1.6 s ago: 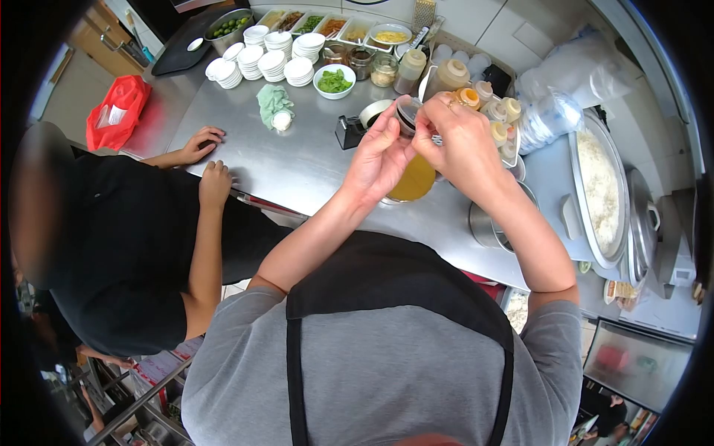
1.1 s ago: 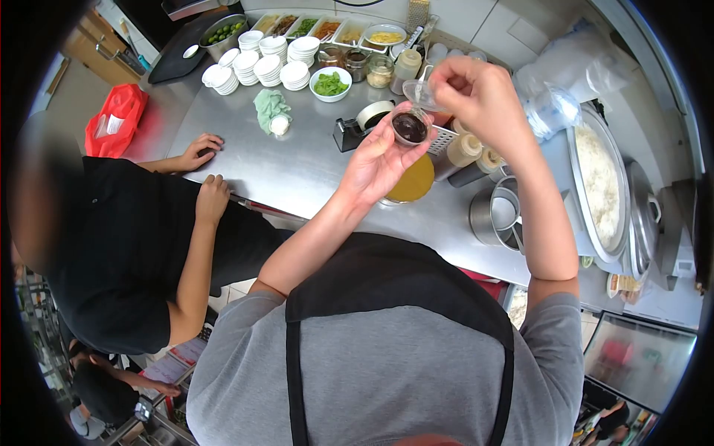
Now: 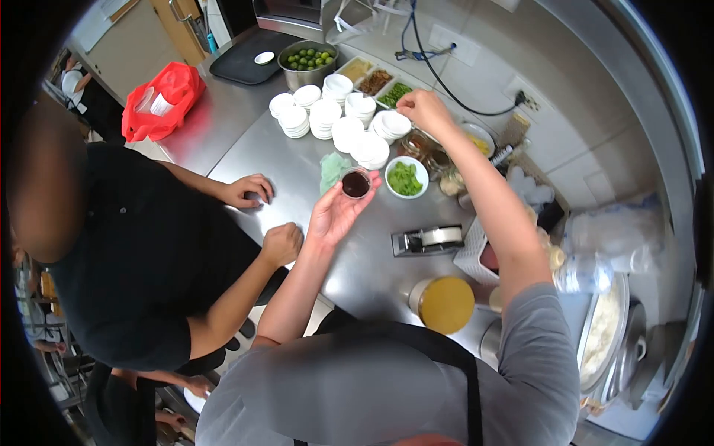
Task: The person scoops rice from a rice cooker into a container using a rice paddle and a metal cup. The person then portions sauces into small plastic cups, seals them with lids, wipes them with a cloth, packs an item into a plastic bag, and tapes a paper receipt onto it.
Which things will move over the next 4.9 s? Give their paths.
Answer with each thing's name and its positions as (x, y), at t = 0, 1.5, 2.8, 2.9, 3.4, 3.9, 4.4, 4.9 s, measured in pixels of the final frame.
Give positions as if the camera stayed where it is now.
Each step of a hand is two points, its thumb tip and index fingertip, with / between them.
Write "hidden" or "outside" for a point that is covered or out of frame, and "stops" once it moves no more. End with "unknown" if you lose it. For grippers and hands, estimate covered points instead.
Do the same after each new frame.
small plastic cup of dark sauce: (356, 184) hidden (403, 222) (418, 235) (486, 307) (493, 338) (488, 348) (487, 344)
clear plastic cup lid: hidden hidden (423, 175) (439, 191) (525, 297) (533, 334) (526, 338) (519, 334)
pinch of ginger strips: hidden hidden hidden (408, 209) (488, 286) (490, 319) (487, 323) (482, 320)
right hand: (401, 110)/(401, 108) (355, 64)/(356, 61) (406, 204)/(404, 195) (420, 212)/(419, 203) (498, 283)/(501, 272) (504, 320)/(507, 315) (496, 317)/(503, 311) (502, 322)/(502, 313)

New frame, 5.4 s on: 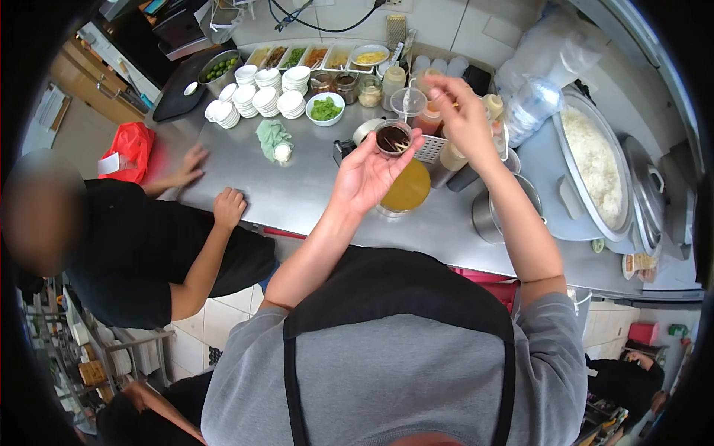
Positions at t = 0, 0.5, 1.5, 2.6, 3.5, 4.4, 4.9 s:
small plastic cup of dark sauce: (393, 138) (403, 143) (393, 143) (358, 155) (321, 191) hidden hidden
clear plastic cup lid: (408, 101) (405, 130) (393, 138) (358, 153) (321, 190) hidden hidden
small lidded cup of white sauce: (283, 153) (283, 153) (283, 153) (283, 153) (291, 152) (312, 197) (277, 191)
light green cloth: (272, 135) (272, 135) (272, 135) (272, 135) (272, 135) (269, 138) (292, 181)
left hand: (372, 130)/(403, 126) (380, 131)/(408, 129) (388, 147)/(389, 144) (351, 157)/(350, 156) (293, 161)/(288, 145) (321, 204)/(310, 191) (275, 183)/(276, 187)
right hand: (430, 96)/(423, 87) (411, 122)/(400, 117) (389, 142)/(388, 129) (373, 144)/(375, 149) (368, 165)/(371, 156) (276, 150)/(271, 146) (293, 184)/(290, 170)

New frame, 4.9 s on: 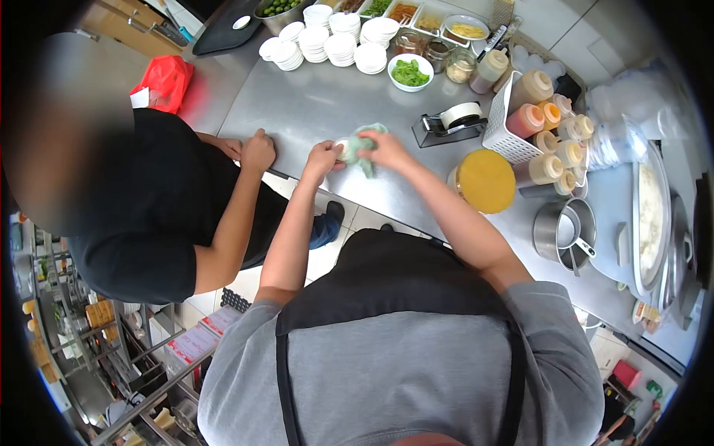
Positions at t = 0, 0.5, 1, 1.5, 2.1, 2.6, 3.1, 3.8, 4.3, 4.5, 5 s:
small plastic cup of dark sauce: hidden (370, 149) (386, 140) (359, 140) (406, 167) (380, 160) (355, 154) (342, 185) hidden hidden hidden
small lidded cup of white sauce: (340, 152) (359, 142) (376, 133) (345, 136) (392, 161) (383, 160) (342, 152) (327, 187) (409, 189) stops
light green cloth: (364, 147) (389, 141) (400, 142) (359, 124) (394, 141) (395, 148) (387, 139) (331, 153) (362, 118) stops
left hand: (341, 144)/(340, 148) (353, 133)/(357, 137) (362, 120)/(377, 124) (332, 130)/(343, 132) (384, 150)/(385, 144) (378, 150)/(378, 144) (334, 145)/(340, 143) (322, 183)/(323, 174) (404, 185)/(396, 175) (396, 176)/(386, 162) (500, 135)/(508, 118)
right hand: (365, 150)/(363, 134) (387, 152)/(383, 126) (401, 140)/(386, 117) (351, 163)/(357, 128) (405, 141)/(391, 141) (388, 139)/(386, 139) (381, 155)/(390, 140) (326, 143)/(326, 144) (562, 82)/(566, 60) (633, 128)/(639, 120) (686, 149)/(685, 141)

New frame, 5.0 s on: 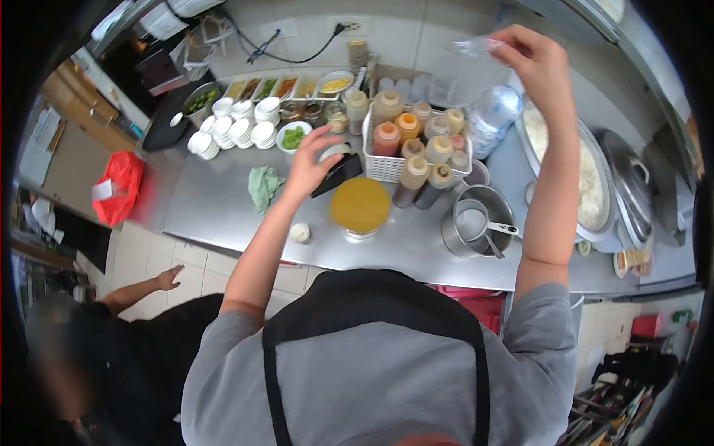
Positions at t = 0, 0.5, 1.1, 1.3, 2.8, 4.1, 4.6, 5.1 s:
small lidded cup of white sauce: (300, 233) (300, 233) (296, 233) (299, 233) (292, 220) hidden hidden hidden
clear plastic bag: (466, 72) (324, 123) (200, 205) (211, 209) (299, 215) (306, 210) (302, 225) (314, 175)
left hand: (338, 159)/(339, 142) (294, 128)/(295, 109) (181, 228)/(180, 209) (192, 225)/(191, 209) (258, 233)/(229, 201) (316, 222)/(308, 211) (302, 233)/(295, 224) (291, 200)/(292, 190)
right hand: (498, 45)/(497, 41) (361, 100)/(387, 53) (294, 234)/(296, 218) (296, 233)/(296, 221) (296, 216)/(293, 209) (285, 233)/(277, 230) (306, 230)/(318, 220) (342, 162)/(337, 160)

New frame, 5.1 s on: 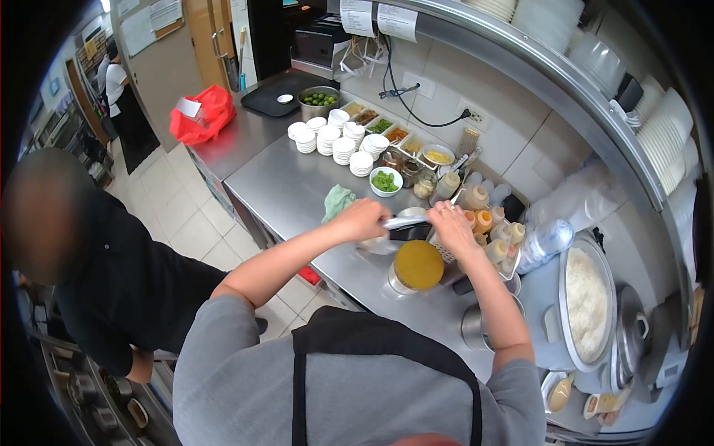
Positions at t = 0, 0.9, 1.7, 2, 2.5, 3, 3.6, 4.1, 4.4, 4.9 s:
small lidded cup of white sauce: hidden hidden hidden (413, 204) (401, 223) hidden hidden (306, 184) stops
clear plastic bag: (404, 222) (407, 206) (409, 181) (424, 201) (410, 213) (318, 178) (306, 179) stops
paper receipt: (396, 21) (396, 21) (396, 21) (396, 21) (396, 21) (396, 21) (317, 148) (314, 178) (323, 191) (320, 194)
black tape dispenser: (409, 226) (409, 226) (409, 226) (409, 226) (409, 226) (409, 226) (409, 226) (406, 216) (407, 203) (404, 206)
left hand: (382, 230)/(386, 224) (405, 198)/(403, 190) (404, 168)/(406, 156) (414, 178)/(415, 168) (421, 194)/(424, 197) (320, 170)/(317, 168) (317, 155)/(320, 150) (313, 196)/(314, 194) (323, 213)/(325, 209) (322, 205)/(325, 203)
right hand: (431, 224)/(428, 220) (413, 192)/(410, 197) (414, 185)/(416, 177) (426, 171)/(425, 167) (424, 144)/(422, 144) (390, 61)/(404, 56) (333, 180)/(340, 178) (377, 212)/(411, 228) (386, 209)/(417, 217) (399, 206)/(401, 210)

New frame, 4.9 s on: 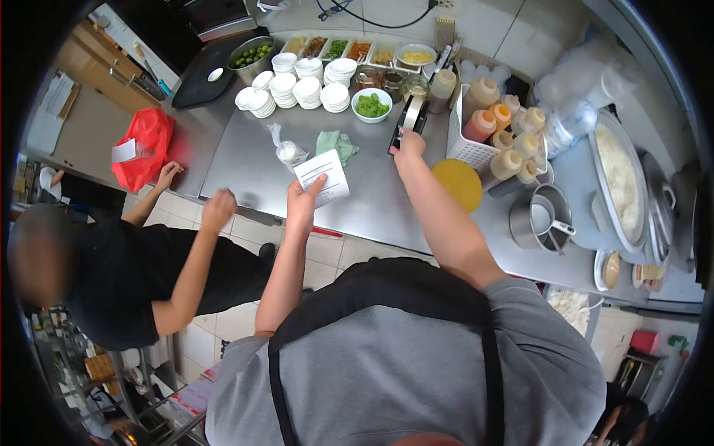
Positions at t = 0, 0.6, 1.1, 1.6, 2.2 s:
paper receipt: (322, 178) (326, 180) (314, 175) (296, 156) (268, 130)
strip of clear tape: hidden (396, 157) (372, 149) (300, 144) (274, 123)
left hand: (321, 174)/(323, 168) (316, 171)/(322, 168) (305, 169)/(314, 168) (298, 158)/(307, 154) (271, 136)/(265, 127)
right hand: (401, 128)/(404, 130) (401, 156)/(396, 157) (372, 156)/(368, 159) (303, 148)/(307, 139) (272, 127)/(280, 125)

